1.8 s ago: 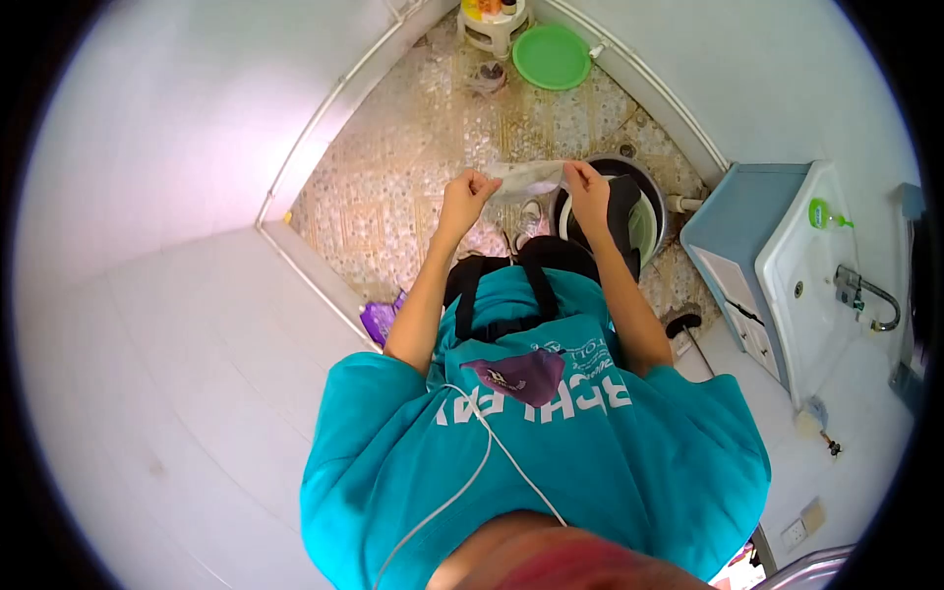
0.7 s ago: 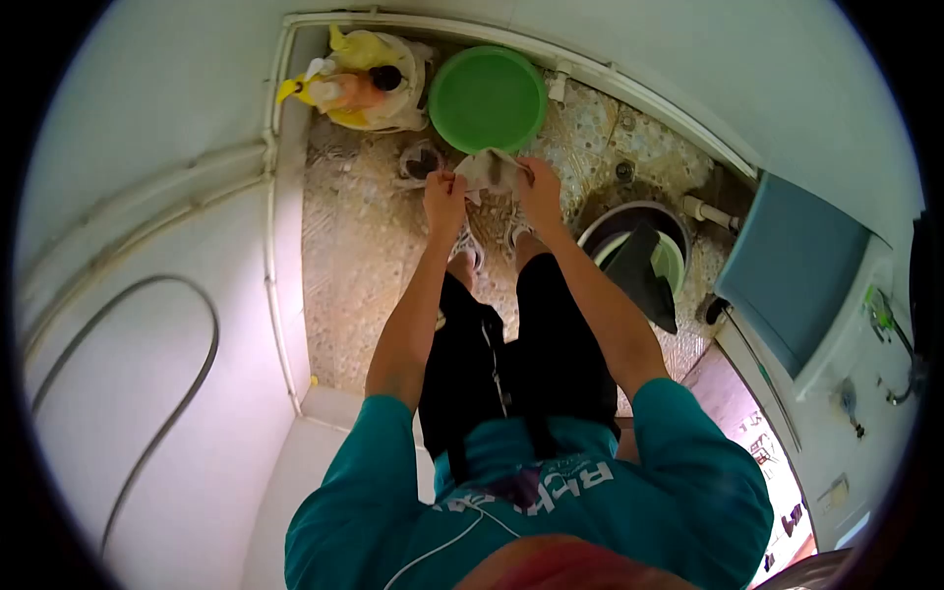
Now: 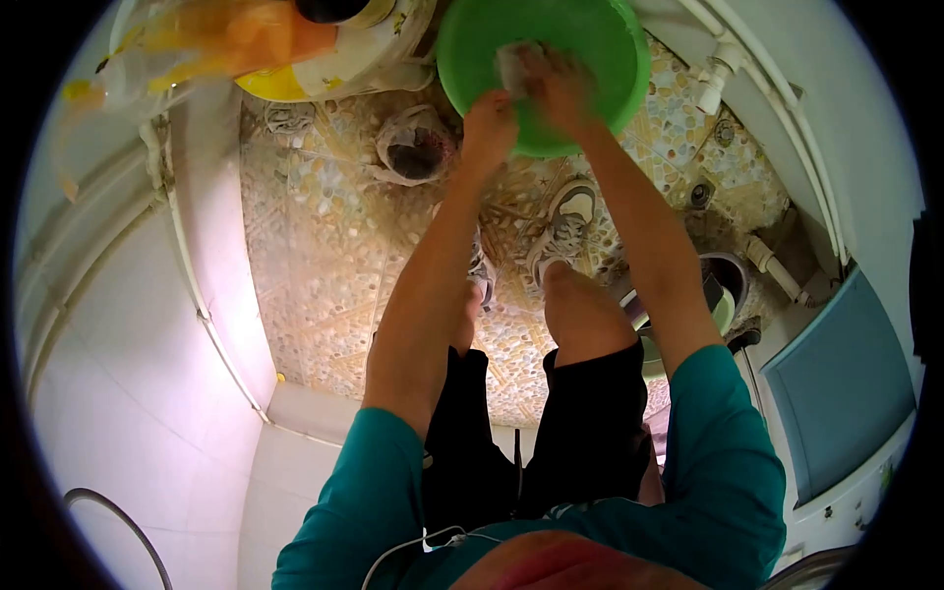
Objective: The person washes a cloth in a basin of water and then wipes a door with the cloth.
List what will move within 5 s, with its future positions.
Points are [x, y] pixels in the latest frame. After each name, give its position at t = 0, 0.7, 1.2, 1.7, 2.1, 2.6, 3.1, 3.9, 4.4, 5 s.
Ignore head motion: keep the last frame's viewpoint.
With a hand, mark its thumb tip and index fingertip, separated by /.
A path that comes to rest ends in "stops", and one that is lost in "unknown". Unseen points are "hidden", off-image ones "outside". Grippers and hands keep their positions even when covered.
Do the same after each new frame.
small off-white cloth: [521, 66] [560, 85] [533, 85] [549, 81] [539, 82] [547, 81] [544, 101] [618, 64] [581, 71] [554, 78]
left hand: [509, 104]/[503, 93] [509, 98]/[513, 96] [519, 104]/[517, 104] [537, 110]/[531, 107] [507, 99]/[505, 98] [529, 72]/[552, 64] [540, 81]/[539, 76] [600, 54]/[615, 61] [577, 51]/[584, 62] [525, 91]/[527, 88]
right hand: [537, 79]/[533, 48] [587, 90]/[584, 63] [521, 90]/[524, 68] [567, 104]/[560, 82] [538, 91]/[529, 68] [580, 91]/[565, 79] [555, 92]/[553, 75] [613, 68]/[623, 58] [584, 63]/[595, 67] [552, 88]/[551, 67]

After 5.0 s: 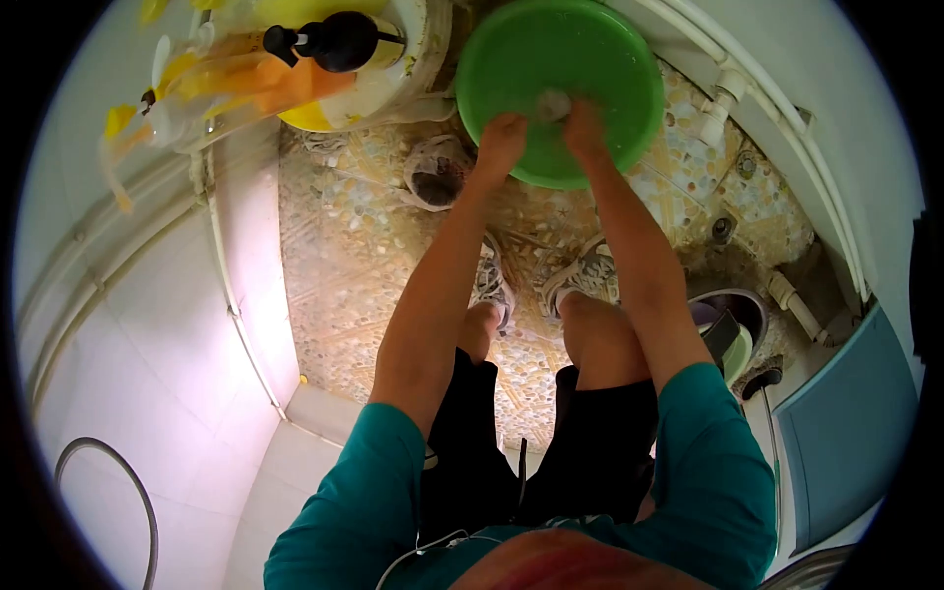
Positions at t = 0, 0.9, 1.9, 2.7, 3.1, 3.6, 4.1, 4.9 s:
small off-white cloth: [553, 105] hidden [551, 114] [617, 96] [602, 79] [591, 103] [553, 104] [590, 105]
left hand: [518, 120]/[523, 117] [555, 82]/[571, 99] [523, 118]/[519, 113] [575, 93]/[593, 98] [567, 74]/[583, 107] [525, 103]/[522, 102] [539, 127]/[537, 121] [556, 97]/[575, 102]
right hand: [552, 115]/[550, 94] [571, 99]/[582, 103] [556, 112]/[549, 99] [579, 116]/[605, 96] [587, 86]/[606, 103] [595, 101]/[606, 93] [555, 119]/[554, 97] [582, 110]/[608, 90]

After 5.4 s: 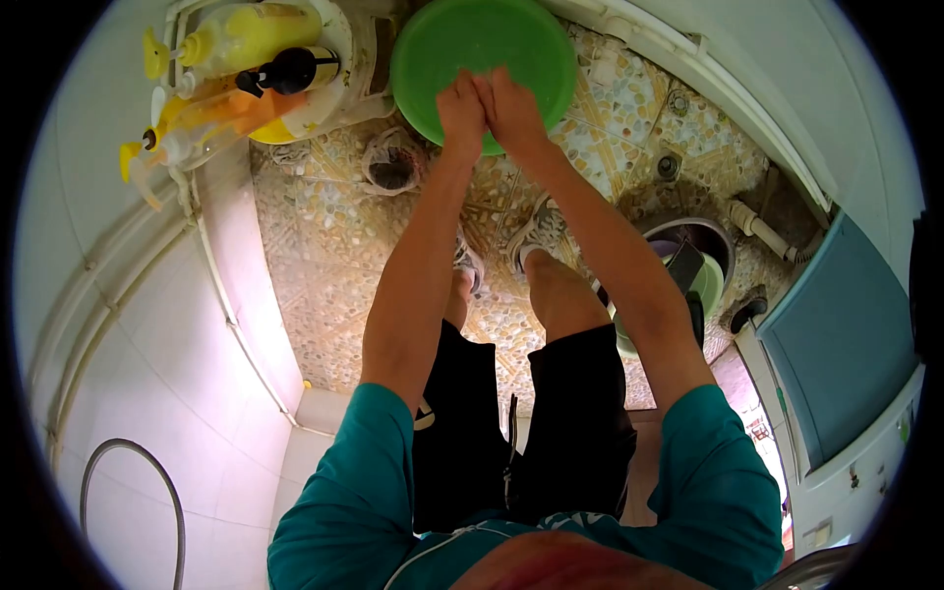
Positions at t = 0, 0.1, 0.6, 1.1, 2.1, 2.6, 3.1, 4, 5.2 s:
small off-white cloth: [495, 81] [496, 82] [501, 85] [478, 93] [502, 62] [579, 301] [655, 493] [637, 521] [645, 549]
left hand: [463, 69]/[478, 94] [467, 73]/[484, 94] [458, 93]/[457, 89] [454, 86]/[456, 86] [481, 46]/[502, 76] [597, 308]/[614, 241] [669, 504]/[667, 475] [645, 529]/[644, 512] [652, 550]/[650, 545]
right hand: [470, 85]/[491, 92] [477, 91]/[493, 94] [496, 90]/[488, 73] [484, 92]/[476, 75] [509, 76]/[529, 79] [583, 504]/[670, 517] [604, 588]/[628, 579] outside [636, 546]/[634, 547]

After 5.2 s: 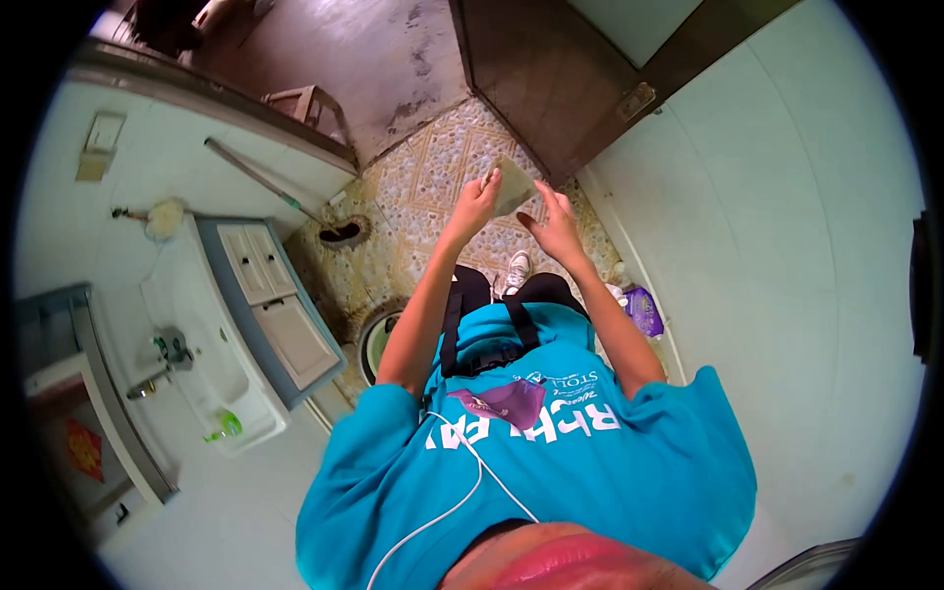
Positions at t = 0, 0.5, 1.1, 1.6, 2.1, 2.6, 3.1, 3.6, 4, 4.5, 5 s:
small off-white cloth: [510, 187] [494, 136] [444, 64] [451, 38] outside outside outside outside [426, 21] [432, 24] outside
left hand: [496, 171]/[493, 197] [484, 122]/[481, 122] [440, 79]/[441, 53] [429, 38]/[430, 28] outside outside outside outside [432, 5]/[436, 2] [427, 16]/[434, 10] outside
right hand: [524, 214]/[538, 184] [498, 142]/[505, 142] [452, 70]/[463, 67] [456, 44]/[470, 37] outside outside outside outside [446, 20]/[454, 25] [439, 30]/[449, 25] outside

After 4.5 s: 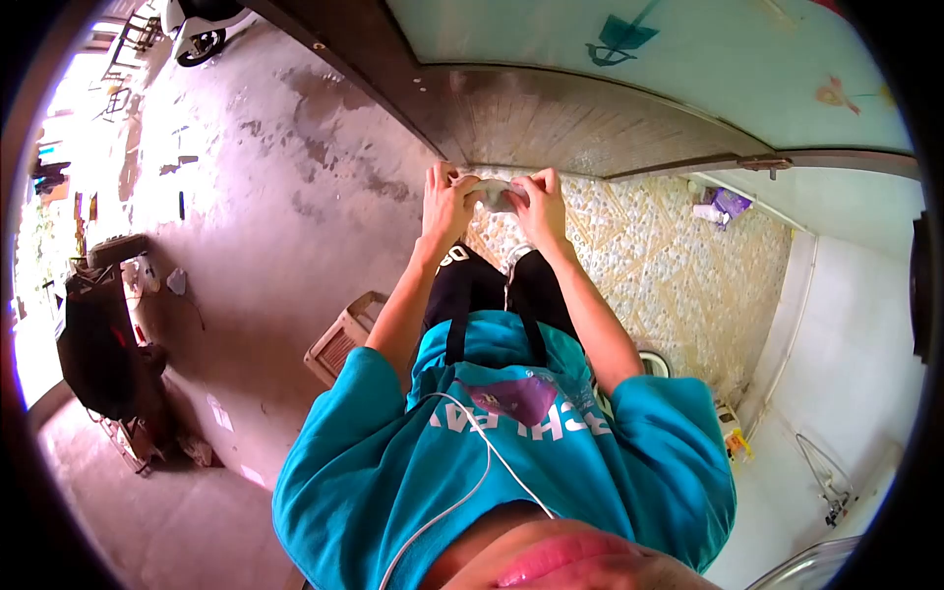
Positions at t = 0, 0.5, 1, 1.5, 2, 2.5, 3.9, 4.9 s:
small off-white cloth: [494, 195] [484, 123] [485, 107] [490, 130] [482, 116] [478, 141] [445, 127] [441, 129]
left hand: [477, 190]/[477, 176] [470, 127]/[459, 117] [479, 117]/[475, 109] [485, 134]/[484, 130] [473, 122]/[473, 116] [472, 150]/[472, 143] [434, 127]/[430, 125] [433, 129]/[427, 126]
right hand: [508, 194]/[514, 180] [504, 124]/[510, 116] [500, 117]/[506, 110] [505, 133]/[504, 130] [495, 122]/[492, 121] [488, 147]/[487, 144] [458, 164]/[455, 153] [450, 151]/[444, 141]

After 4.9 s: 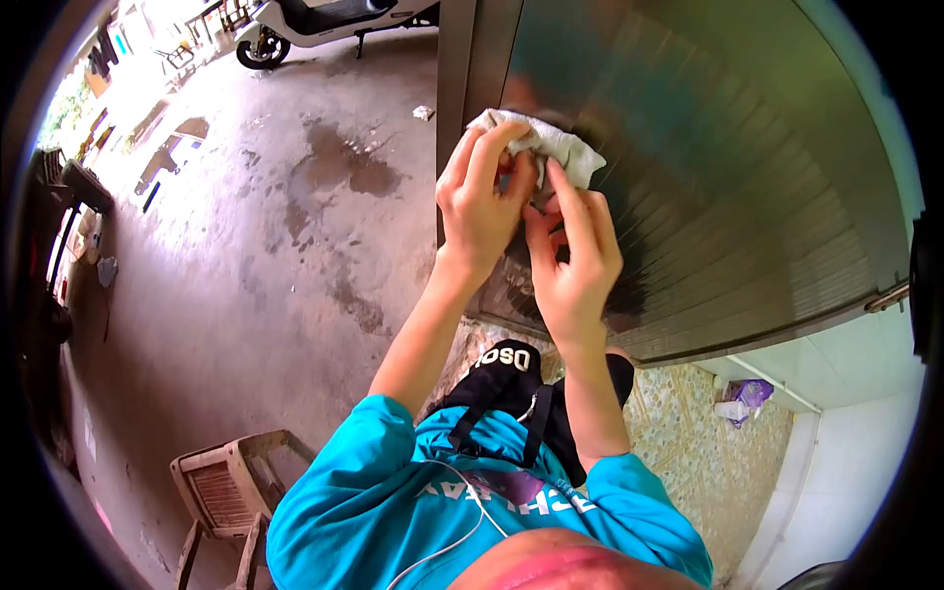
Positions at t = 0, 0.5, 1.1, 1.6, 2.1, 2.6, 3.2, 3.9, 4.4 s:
small off-white cloth: [546, 146] [582, 19] [499, 260] [562, 224] [745, 141] [640, 277] [732, 225] [809, 212] [684, 286]
left hand: [520, 152]/[521, 128] [545, 28]/[557, 3] [488, 265]/[487, 256] [545, 232]/[550, 218] [728, 141]/[747, 128] [628, 277]/[642, 270] [712, 220]/[730, 212] [796, 211]/[811, 206] [677, 287]/[688, 281]
right hand: [540, 208]/[552, 166] [593, 81]/[605, 34] [511, 276]/[512, 266] [567, 245]/[573, 234] [748, 174]/[774, 160] [650, 291]/[663, 278] [738, 245]/[751, 233] [810, 237]/[822, 226] [687, 299]/[695, 292]

